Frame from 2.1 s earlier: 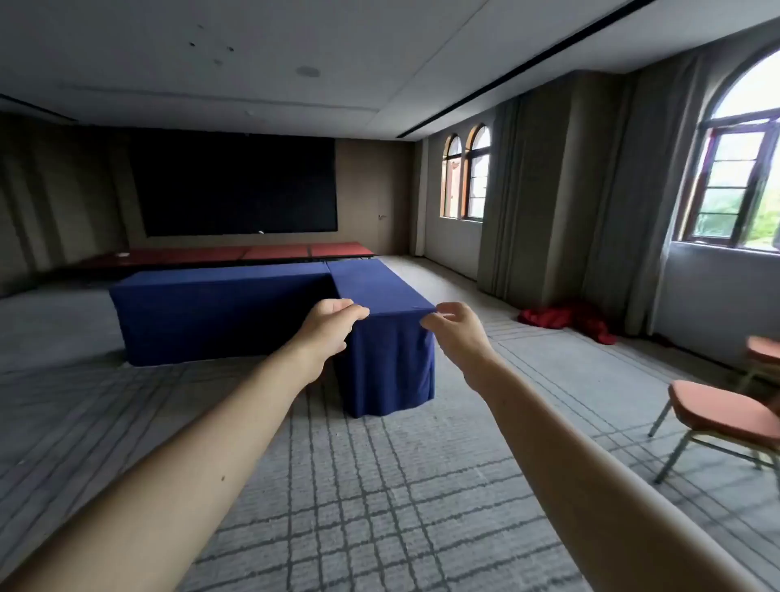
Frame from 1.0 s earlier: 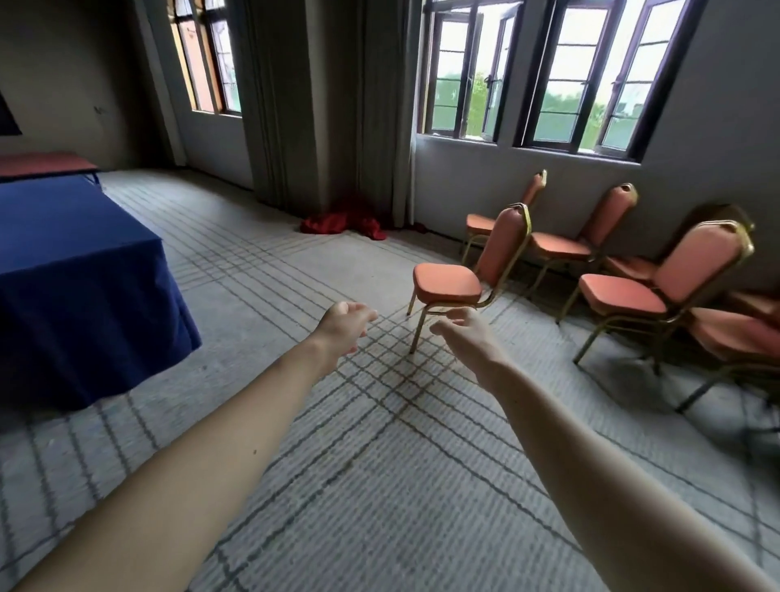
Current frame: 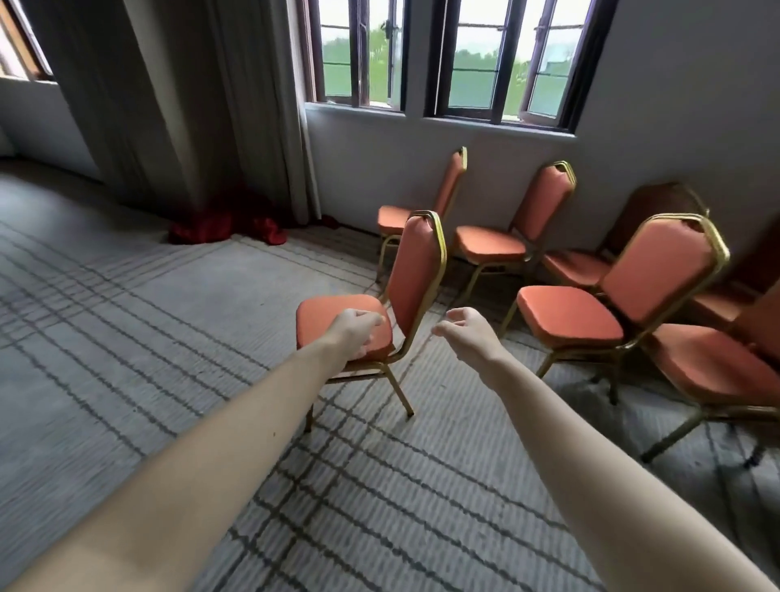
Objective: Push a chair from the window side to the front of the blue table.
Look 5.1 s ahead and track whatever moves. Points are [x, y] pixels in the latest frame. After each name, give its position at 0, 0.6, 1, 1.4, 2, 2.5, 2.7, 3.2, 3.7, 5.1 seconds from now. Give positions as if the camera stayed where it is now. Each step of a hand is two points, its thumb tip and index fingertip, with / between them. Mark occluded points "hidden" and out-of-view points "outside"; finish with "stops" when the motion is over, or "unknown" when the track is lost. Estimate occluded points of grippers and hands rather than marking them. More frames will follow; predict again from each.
orange banquet chair with gold frame: [392, 311] [392, 311] [392, 311] [368, 301] [361, 309] [356, 307] [340, 303] [295, 301] [273, 306] [12, 283]
left hand: [381, 318]/[379, 319] [443, 222]/[441, 226] [435, 194]/[436, 193] [432, 201]/[439, 199] [438, 214]/[437, 213] [397, 200]/[387, 200] [367, 188]/[356, 187] [303, 179]/[289, 189] [256, 179]/[253, 189] outside
right hand: [432, 325]/[444, 313] [469, 223]/[471, 220] [451, 194]/[449, 192] [439, 206]/[428, 210] [429, 218]/[420, 220] [391, 201]/[386, 200] [364, 193]/[360, 190] [303, 165]/[292, 175] [252, 179]/[250, 179] outside

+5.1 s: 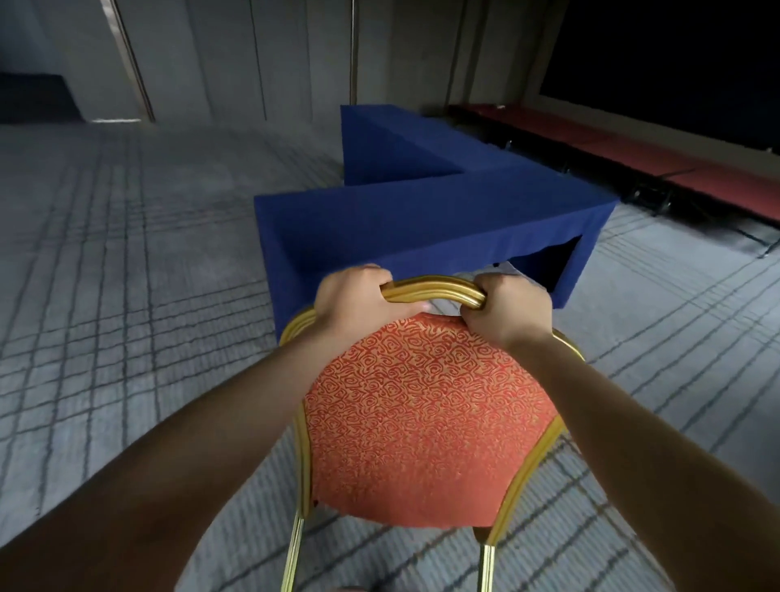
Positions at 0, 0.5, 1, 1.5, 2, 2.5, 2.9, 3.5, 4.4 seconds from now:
orange banquet chair with gold frame: [420, 421] [458, 292] [462, 242] [489, 242] [543, 299] [575, 345] [588, 363] [586, 366] [516, 283]
left hand: [431, 302]/[373, 302] [444, 222]/[417, 232] [448, 190]/[426, 200] [465, 205]/[449, 206] [525, 276]/[509, 268] [565, 348]/[547, 335] [592, 403]/[575, 387] [569, 377]/[563, 367] [492, 262]/[488, 248]
right hand: [470, 302]/[472, 304] [467, 220]/[469, 223] [454, 192]/[462, 191] [466, 201]/[467, 199] [525, 264]/[527, 262] [573, 332]/[571, 326] [606, 386]/[604, 380] [590, 359]/[583, 352] [505, 242]/[509, 245]

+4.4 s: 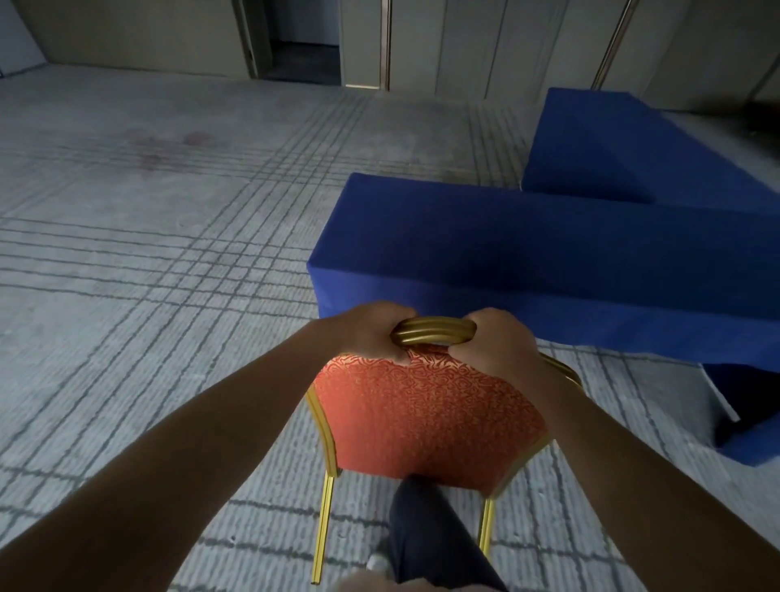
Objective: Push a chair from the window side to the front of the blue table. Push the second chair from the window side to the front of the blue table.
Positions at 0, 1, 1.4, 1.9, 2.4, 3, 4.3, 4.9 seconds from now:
orange banquet chair with gold frame: [427, 415] [433, 315] [432, 288] [428, 302] [431, 302] [435, 300] [451, 341] hidden
left hand: [409, 362]/[412, 339] [417, 292]/[421, 275] [416, 275]/[418, 260] [412, 296]/[413, 285] [401, 291]/[412, 276] [400, 289]/[409, 281] [273, 467]/[255, 457] outside
right hand: [453, 341]/[461, 349] [449, 276]/[459, 283] [443, 262]/[451, 265] [438, 291]/[445, 290] [455, 295]/[451, 284] [459, 292]/[447, 287] [335, 449]/[324, 424] outside

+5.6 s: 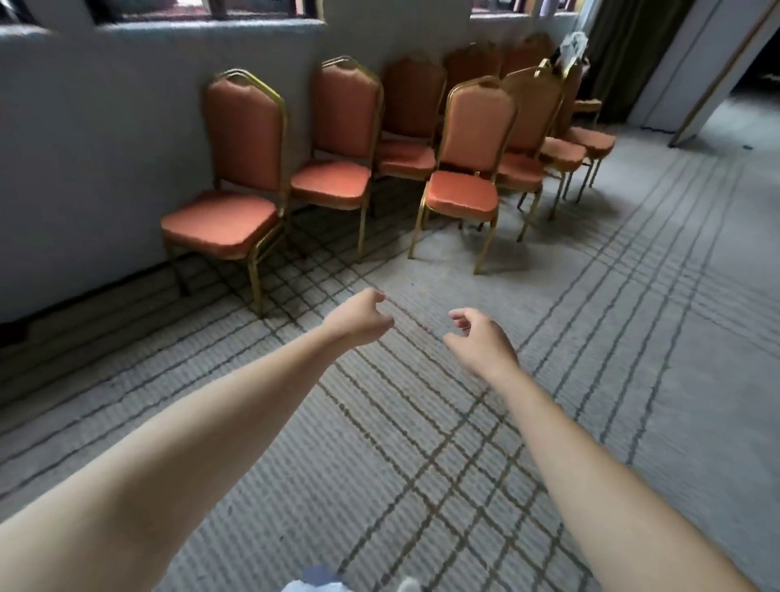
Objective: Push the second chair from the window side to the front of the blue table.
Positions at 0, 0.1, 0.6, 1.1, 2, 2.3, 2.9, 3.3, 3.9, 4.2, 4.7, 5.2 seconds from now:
orange banquet chair with gold frame: [235, 189] [235, 189] [235, 189] [235, 189] [235, 189] [235, 189] [240, 192] [235, 197] [188, 208] [175, 213] [156, 227] [146, 240]
left hand: [389, 319]/[380, 296] [379, 291]/[369, 274] [319, 183]/[310, 179] [303, 112]/[296, 112] [267, 67]/[255, 68] [260, 69]/[243, 72] [260, 78]/[243, 84] [241, 65]/[234, 71] [177, 55]/[174, 59] [152, 56]/[153, 58] [114, 68]/[115, 71] [100, 71]/[106, 80]
right hand: [445, 334]/[450, 315] [434, 297]/[436, 281] [356, 177]/[352, 169] [328, 110]/[322, 104] [276, 61]/[268, 59] [256, 59]/[248, 59] [243, 67]/[230, 64] [220, 61]/[205, 54] [149, 52]/[134, 48] [123, 52]/[102, 47] [88, 57]/[69, 56] [80, 64]/[67, 67]

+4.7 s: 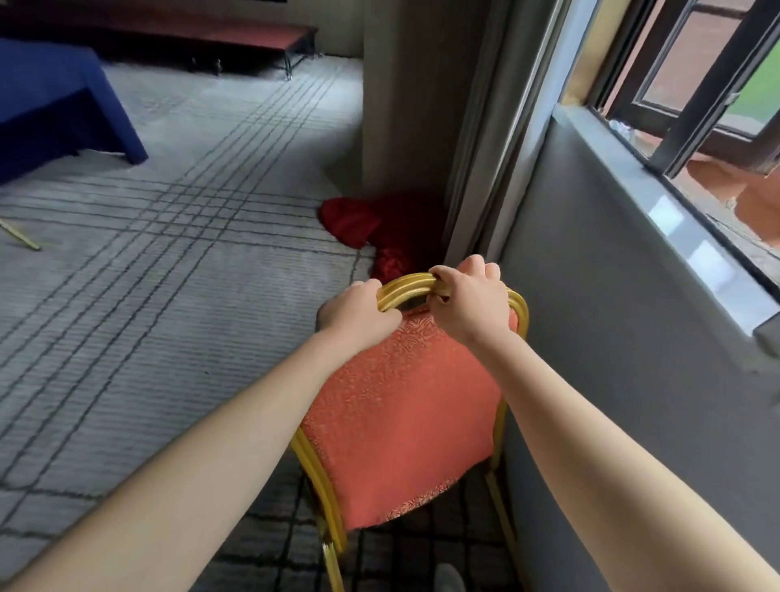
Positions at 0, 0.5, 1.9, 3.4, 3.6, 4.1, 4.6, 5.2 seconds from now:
orange banquet chair with gold frame: [408, 415] [394, 392] [375, 378] [227, 198] [203, 181] [145, 140] [96, 114] [26, 103]
left hand: [390, 310]/[381, 309] [382, 289]/[359, 291] [358, 251]/[332, 262] [159, 58]/[143, 69] [132, 39]/[118, 48] [77, 17]/[67, 23] outside/[11, 7] outside
right hand: [435, 290]/[433, 268] [423, 280]/[435, 273] [389, 241]/[415, 246] [181, 56]/[198, 58] [154, 40]/[169, 44] [96, 17]/[107, 19] outside outside

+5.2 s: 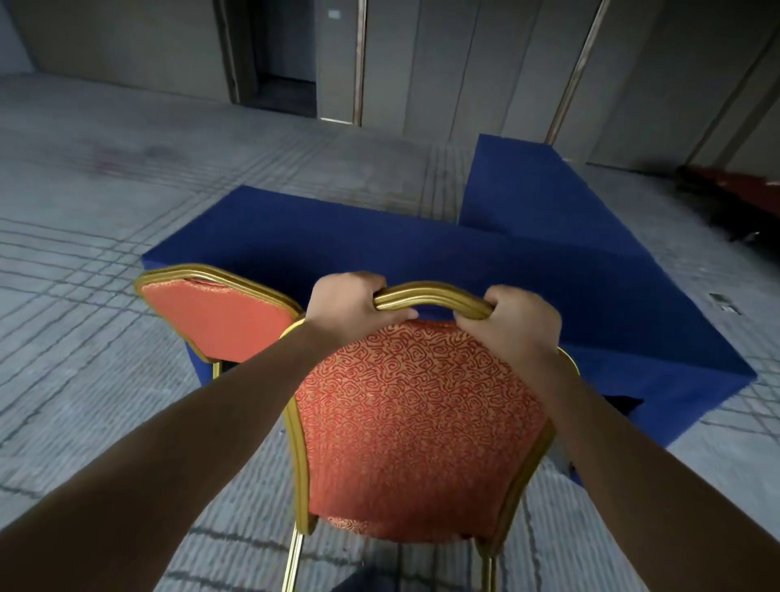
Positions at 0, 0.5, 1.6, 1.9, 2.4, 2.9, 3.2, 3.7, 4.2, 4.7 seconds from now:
orange banquet chair with gold frame: [417, 425] [424, 286] [411, 369] [403, 378] [401, 385] [406, 368] [406, 335] [403, 308] [402, 304] [397, 311]
left hand: [416, 310]/[375, 308] [423, 230]/[396, 227] [403, 358]/[389, 339] [394, 383]/[384, 361] [378, 389]/[384, 375] [376, 352]/[384, 351] [384, 315]/[386, 309] [388, 291]/[391, 282] [379, 291]/[388, 288] [375, 302]/[388, 301]
right hand: [458, 310]/[489, 324] [441, 228]/[462, 234] [426, 362]/[436, 345] [424, 386]/[437, 369] [420, 386]/[432, 377] [409, 359]/[419, 355] [418, 315]/[423, 310] [422, 283]/[424, 281] [414, 289]/[421, 282] [408, 308]/[410, 305]

